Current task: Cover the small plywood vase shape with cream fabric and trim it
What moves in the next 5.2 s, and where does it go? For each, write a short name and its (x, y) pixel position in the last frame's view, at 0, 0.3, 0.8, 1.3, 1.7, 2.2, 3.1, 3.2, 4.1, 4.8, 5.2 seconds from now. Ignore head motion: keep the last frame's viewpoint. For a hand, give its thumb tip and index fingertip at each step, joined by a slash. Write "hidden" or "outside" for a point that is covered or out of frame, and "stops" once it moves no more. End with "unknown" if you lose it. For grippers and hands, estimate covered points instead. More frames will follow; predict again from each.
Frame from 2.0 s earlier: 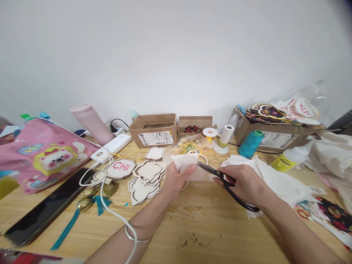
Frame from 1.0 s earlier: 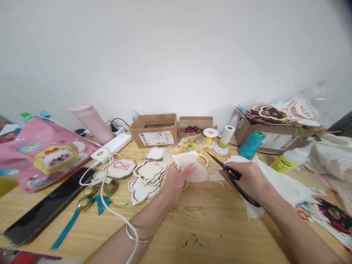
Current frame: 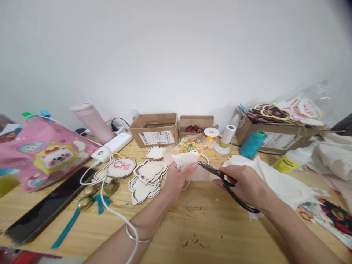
black scissors: (220, 174) (220, 174) (226, 171) (221, 175) (220, 174) (220, 174) (220, 175) (220, 175) (224, 167) (226, 165) (226, 165)
plywood vase shape with cream fabric: (191, 166) (192, 167) (192, 167) (192, 167) (193, 167) (193, 167) (193, 168) (193, 167) (194, 169) (204, 174) (204, 175)
left hand: (196, 163)/(195, 157) (197, 164)/(195, 158) (197, 164)/(195, 159) (196, 163)/(196, 157) (197, 165)/(196, 157) (197, 165)/(196, 158) (197, 164)/(196, 157) (197, 164)/(196, 157) (197, 165)/(196, 159) (210, 171)/(207, 167) (210, 172)/(207, 166)
right hand: (218, 179)/(227, 184) (217, 178)/(226, 184) (219, 174)/(228, 180) (218, 185)/(220, 179) (219, 177)/(226, 184) (219, 176)/(225, 183) (220, 177)/(224, 182) (220, 177)/(223, 182) (217, 179)/(218, 174) (214, 172)/(214, 161) (216, 170)/(220, 161)

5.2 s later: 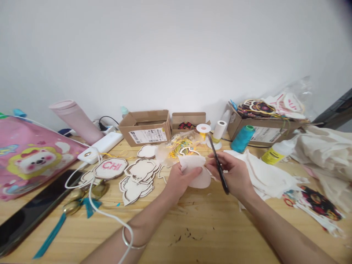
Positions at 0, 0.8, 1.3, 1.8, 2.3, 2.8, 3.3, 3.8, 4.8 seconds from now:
black scissors: (217, 161) (215, 162) (225, 151) (219, 157) (214, 168) (211, 169) stops
plywood vase shape with cream fabric: (196, 171) (194, 170) (189, 168) (186, 169) (184, 166) stops
left hand: (201, 168)/(199, 163) (201, 168)/(200, 162) (195, 164)/(193, 159) (191, 162)/(187, 155) (187, 161)/(184, 155) stops
right hand: (207, 166)/(211, 157) (203, 170)/(207, 158) (214, 160)/(216, 151) (215, 164)/(207, 162) (208, 173)/(214, 174) (210, 172)/(216, 178) (210, 172)/(214, 176) stops

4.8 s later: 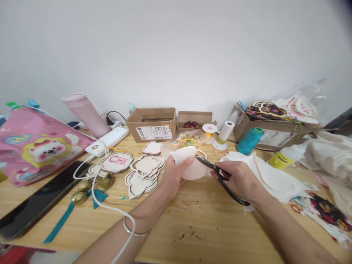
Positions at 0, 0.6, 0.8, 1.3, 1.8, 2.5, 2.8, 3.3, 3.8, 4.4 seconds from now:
black scissors: (216, 169) (216, 170) (216, 170) (216, 169) (217, 169) (224, 157) (224, 158) (215, 167) stops
plywood vase shape with cream fabric: (190, 163) (191, 163) (190, 163) (190, 162) (191, 163) (191, 166) (190, 168) (191, 169) (192, 171) (193, 173)
left hand: (193, 158)/(191, 151) (194, 158)/(191, 150) (193, 158)/(191, 149) (193, 157)/(190, 149) (194, 159)/(191, 150) (195, 159)/(194, 156) (198, 161)/(195, 157) (199, 162)/(196, 159) (199, 163)/(195, 158) (201, 163)/(199, 161)
right hand: (215, 171)/(219, 177) (215, 171)/(220, 178) (215, 171)/(219, 178) (216, 172)/(217, 177) (222, 174)/(219, 178) (217, 161)/(214, 161) (230, 169)/(212, 163) (209, 174)/(210, 165) (207, 176)/(209, 167) (210, 177)/(210, 166)

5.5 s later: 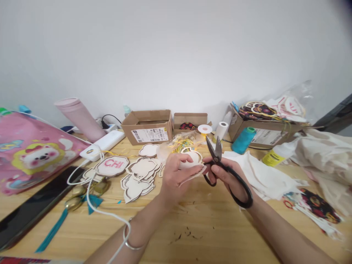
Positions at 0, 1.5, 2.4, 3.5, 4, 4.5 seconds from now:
black scissors: (217, 160) (222, 157) (221, 156) (208, 167) (205, 167) (203, 164)
plywood vase shape with cream fabric: (192, 171) (191, 164) (197, 159) (179, 152) (178, 154) (177, 155)
left hand: (194, 172)/(202, 167) (190, 161)/(190, 150) (206, 171)/(206, 159) (189, 157)/(184, 147) stops
right hand: (212, 167)/(205, 161) (213, 160)/(213, 152) (210, 164)/(212, 156) (204, 172)/(203, 163) (201, 171)/(201, 165) (199, 170)/(200, 161)

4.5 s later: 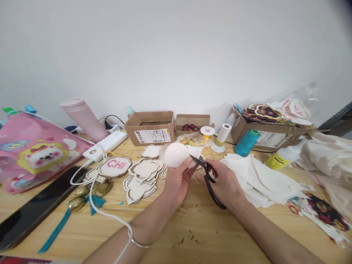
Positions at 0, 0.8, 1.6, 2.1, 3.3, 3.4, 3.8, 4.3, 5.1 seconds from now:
black scissors: (206, 166) (211, 166) (209, 166) (207, 164) (240, 155) (241, 154) (222, 159) (231, 155) (230, 155)
plywood vase shape with cream fabric: (180, 157) (183, 156) (184, 158) (183, 159) (197, 166) (195, 164) (200, 179) (207, 167) (205, 164)
left hand: (191, 157)/(186, 148) (194, 160)/(187, 147) (195, 161)/(190, 151) (196, 160)/(191, 152) (204, 167)/(204, 164) (201, 165)/(201, 160) (203, 171)/(198, 150) (197, 161)/(200, 155) (201, 163)/(202, 155)
right hand: (202, 172)/(203, 163) (204, 173)/(205, 169) (202, 170)/(204, 163) (201, 169)/(203, 163) (225, 158)/(229, 150) (227, 154)/(232, 148) (214, 168)/(213, 164) (217, 162)/(221, 157) (219, 159)/(219, 159)

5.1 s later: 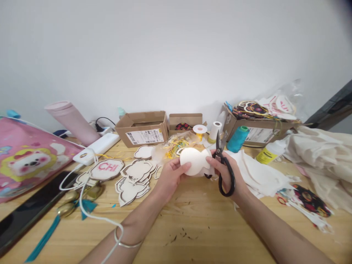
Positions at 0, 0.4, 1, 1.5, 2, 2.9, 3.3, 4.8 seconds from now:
black scissors: (219, 152) (206, 170) (206, 174) (206, 176) (207, 176) (210, 176) (210, 176) (209, 172)
plywood vase shape with cream fabric: (195, 162) (175, 151) (177, 153) (176, 154) (177, 154) (177, 154) (177, 154) (174, 151)
left hand: (191, 161)/(192, 153) (170, 150)/(172, 144) (172, 152)/(173, 146) (172, 152)/(173, 146) (173, 152)/(174, 146) (174, 153)/(174, 147) (173, 153)/(174, 146) (170, 151)/(172, 145)
right hand: (209, 156)/(209, 156) (201, 185)/(195, 172) (201, 183)/(201, 187) (201, 185)/(203, 188) (201, 186)/(208, 189) (205, 187)/(209, 187) (205, 187)/(209, 187) (202, 187)/(206, 179)

